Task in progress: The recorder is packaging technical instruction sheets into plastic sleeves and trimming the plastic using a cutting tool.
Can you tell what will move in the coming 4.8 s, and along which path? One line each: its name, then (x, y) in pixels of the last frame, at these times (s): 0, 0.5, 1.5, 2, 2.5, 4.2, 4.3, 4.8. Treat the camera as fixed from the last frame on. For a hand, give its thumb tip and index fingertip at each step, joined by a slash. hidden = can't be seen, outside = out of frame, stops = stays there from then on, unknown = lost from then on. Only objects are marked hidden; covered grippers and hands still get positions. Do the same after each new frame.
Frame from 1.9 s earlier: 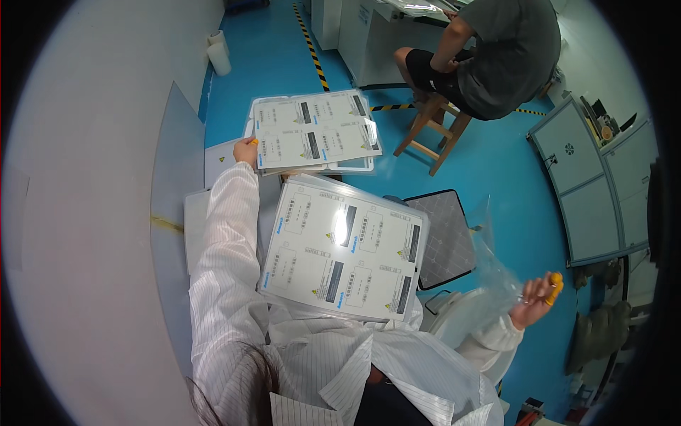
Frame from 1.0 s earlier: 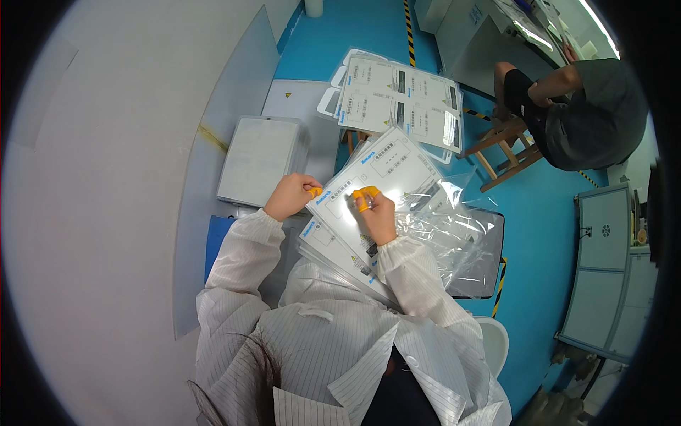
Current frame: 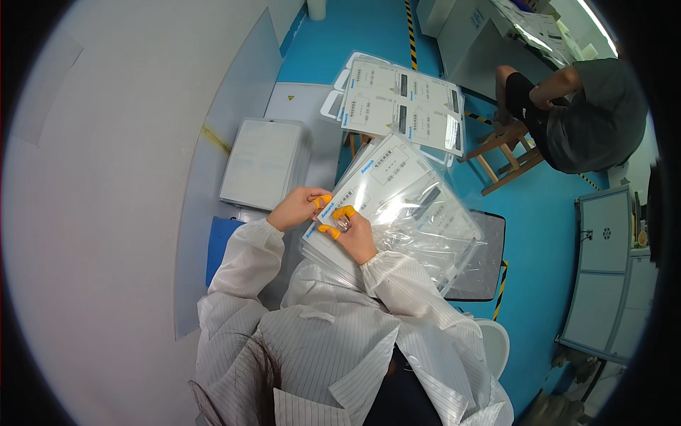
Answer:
printed label sheet: (399, 210) (399, 209) (398, 209) (400, 211) (399, 207) (407, 103) stops
bunch of clear plastic film: (428, 236) (425, 230) (425, 228) (427, 228) (441, 223) (485, 256) (462, 242) (439, 234)
left hand: (326, 205)/(331, 201) (326, 204)/(331, 202) (325, 203)/(328, 204) (326, 207)/(331, 205) (322, 213)/(332, 206) (340, 142)/(343, 138) (319, 189)/(323, 187) (310, 215)/(320, 199)
right hand: (326, 228)/(338, 216) (323, 231)/(333, 220) (326, 230)/(336, 220) (334, 226)/(338, 219) (433, 202)/(426, 198) (458, 247)/(439, 240) (386, 232)/(375, 228) (323, 233)/(332, 219)

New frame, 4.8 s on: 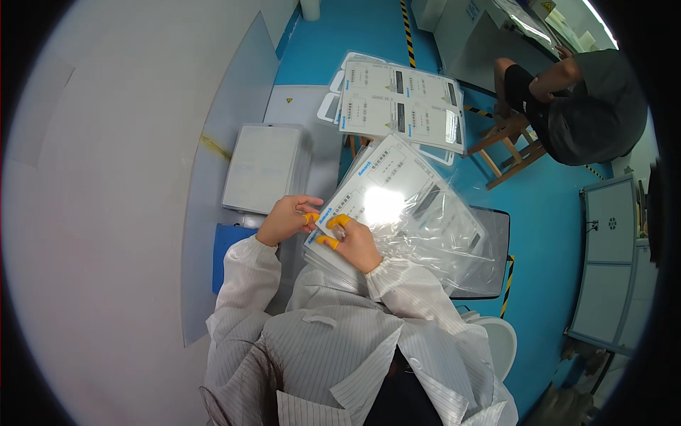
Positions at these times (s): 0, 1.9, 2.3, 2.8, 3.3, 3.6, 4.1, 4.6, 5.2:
printed label sheet: (400, 211) (404, 202) (404, 86) (406, 104) stops
printed label sheet: hidden (400, 217) (400, 217) (400, 217) (400, 217) (400, 210) (404, 211) (397, 205) (394, 200)
bunch of clear plastic film: (442, 236) (478, 267) (518, 301) (507, 303) (466, 249) (442, 238) (436, 232) (448, 235) (460, 242)
left hand: (311, 221)/(321, 205) (325, 154)/(332, 147) (330, 99)/(330, 91) (340, 97)/(338, 92) (316, 200)/(315, 190) (325, 210)/(328, 200) (324, 211)/(329, 205) (314, 215)/(326, 208) (340, 160)/(348, 155)
right hand: (324, 238)/(334, 224) (527, 254)/(525, 247) (558, 349)/(553, 350) (573, 340)/(568, 335) (388, 233)/(381, 227) (324, 236)/(337, 224) (326, 234)/(334, 221) (413, 201)/(411, 196) (489, 213)/(481, 212)

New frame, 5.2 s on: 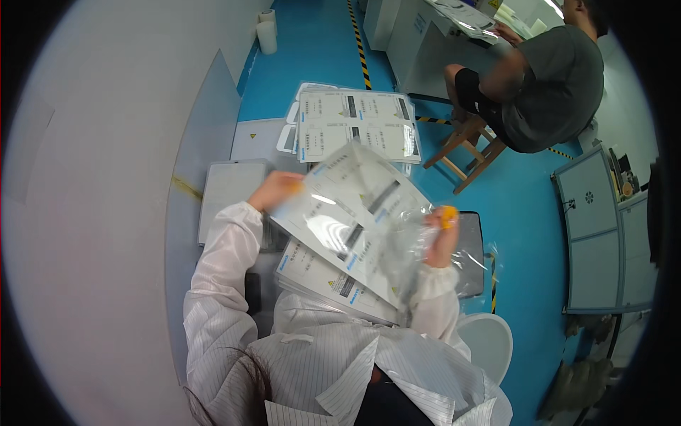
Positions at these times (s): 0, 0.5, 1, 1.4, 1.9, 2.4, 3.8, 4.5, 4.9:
printed label sheet: (356, 218) (357, 113) (352, 126) (348, 127) (348, 127) (348, 127) (348, 127) (348, 127) hidden
printed label sheet: (330, 279) (330, 279) (330, 279) (330, 279) (337, 237) (346, 233) (342, 233) (339, 164) (358, 122)
bunch of clear plastic film: (426, 247) (513, 281) (469, 279) (420, 251) (421, 241) (407, 248) (405, 241) (485, 255) (498, 297)
left hand: (299, 188)/(307, 182) (296, 129)/(296, 122) (293, 136)/(291, 132) (279, 234)/(284, 236) (290, 244)/(294, 232) (286, 245)/(291, 234) (282, 244)/(291, 233) (258, 164)/(265, 158) (301, 131)/(300, 125)
right hand: (449, 214)/(441, 215) (561, 322)/(554, 325) (484, 281)/(462, 260) (326, 241)/(327, 241) (338, 200)/(337, 199) (300, 244)/(310, 236) (358, 219)/(357, 212) (540, 276)/(540, 278) (544, 328)/(541, 331)

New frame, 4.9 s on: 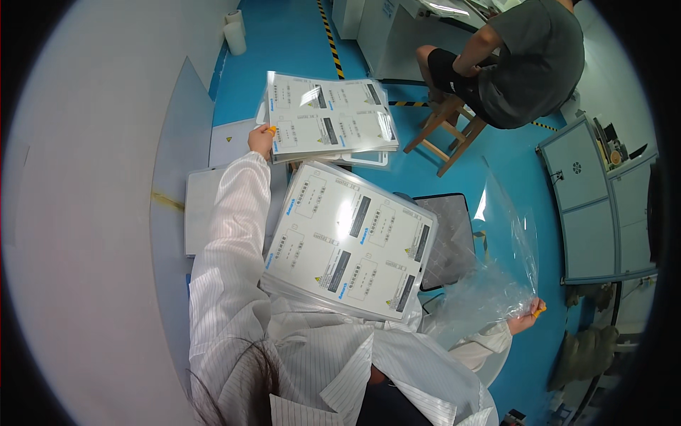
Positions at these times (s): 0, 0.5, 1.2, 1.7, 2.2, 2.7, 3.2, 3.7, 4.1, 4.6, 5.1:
printed label sheet: (350, 239) (350, 239) (350, 239) (341, 242) (333, 235) (333, 236) (331, 234) stops
bunch of clear plastic film: (492, 277) (445, 249) hidden hidden hidden hidden hidden hidden hidden hidden hidden
left hand: (273, 129)/(272, 123) (266, 146)/(262, 137) (252, 199)/(255, 192) (262, 268)/(266, 253) (258, 266)/(259, 255) (265, 267)/(267, 257) (267, 256)/(268, 251) (267, 250)/(269, 249) (265, 239)/(265, 233) (265, 242)/(268, 238) (264, 247)/(268, 236)
right hand: (543, 304)/(540, 308) (492, 270)/(484, 254) (442, 363)/(450, 361) (484, 239)/(484, 232) (311, 253)/(305, 242) (309, 257)/(304, 248) (314, 250)/(308, 243) (313, 251)/(305, 243) (293, 257)/(295, 244) (281, 252)/(287, 246) (344, 213)/(338, 212)

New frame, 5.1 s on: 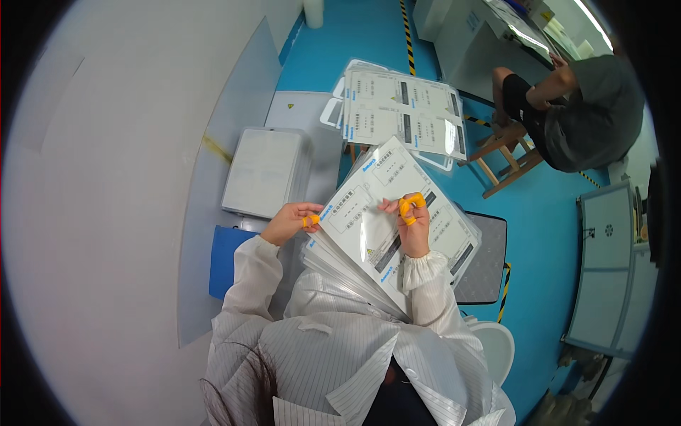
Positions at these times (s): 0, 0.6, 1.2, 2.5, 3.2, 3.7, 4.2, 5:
printed label sheet: (394, 218) (389, 211) (399, 101) (400, 106) stops
bunch of clear plastic film: (383, 234) (457, 249) (536, 296) (522, 327) hidden hidden hidden hidden
left hand: (314, 218)/(320, 208) (327, 170)/(335, 160) (339, 98)/(341, 86) (340, 106)/(337, 100) (324, 189)/(324, 188) (313, 220)/(316, 215) (315, 221)/(317, 219) (313, 223)/(326, 215)
right hand: (408, 205)/(402, 202) (502, 237)/(499, 234) (543, 358)/(541, 356) (572, 361)/(570, 357) (423, 250)/(408, 242) (323, 240)/(332, 231) (319, 238)/(332, 228) (360, 217)/(363, 211)

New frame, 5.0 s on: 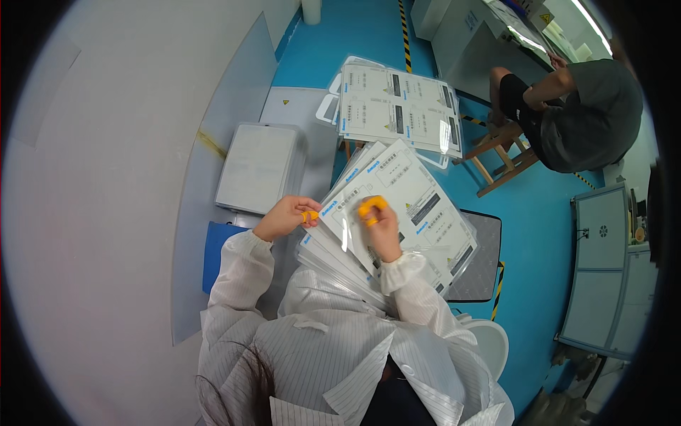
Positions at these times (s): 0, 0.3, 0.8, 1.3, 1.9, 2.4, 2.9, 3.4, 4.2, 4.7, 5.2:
printed label sheet: (399, 218) (404, 213) (408, 211) (412, 100) (405, 112) (400, 107) stops
printed label sheet: (359, 174) (359, 174) (359, 174) (359, 174) (359, 174) (387, 218) (387, 215) (388, 215) (389, 219) (392, 219) (388, 212)
bunch of clear plastic film: hidden hidden (453, 239) (514, 300) (494, 305) (437, 243) (416, 249) (420, 249) (419, 254) (419, 255) (424, 250)
left hand: (309, 220)/(322, 212) (320, 202)/(333, 197) (352, 152)/(359, 145) (344, 96)/(344, 91) (337, 101)/(337, 96) (313, 214)/(314, 209) (312, 219)/(317, 212) (316, 215)/(321, 211) (319, 217)/(323, 213) (320, 217)/(326, 213) (315, 221)/(324, 211)
right hand: (357, 215)/(360, 209) (419, 207)/(412, 202) (496, 234)/(491, 234) (540, 360)/(535, 360) (561, 324)/(555, 320) (365, 232)/(356, 232) (312, 235)/(324, 224) (322, 233)/(335, 225) (325, 237)/(333, 228) (326, 239)/(332, 233) (424, 207)/(420, 202)

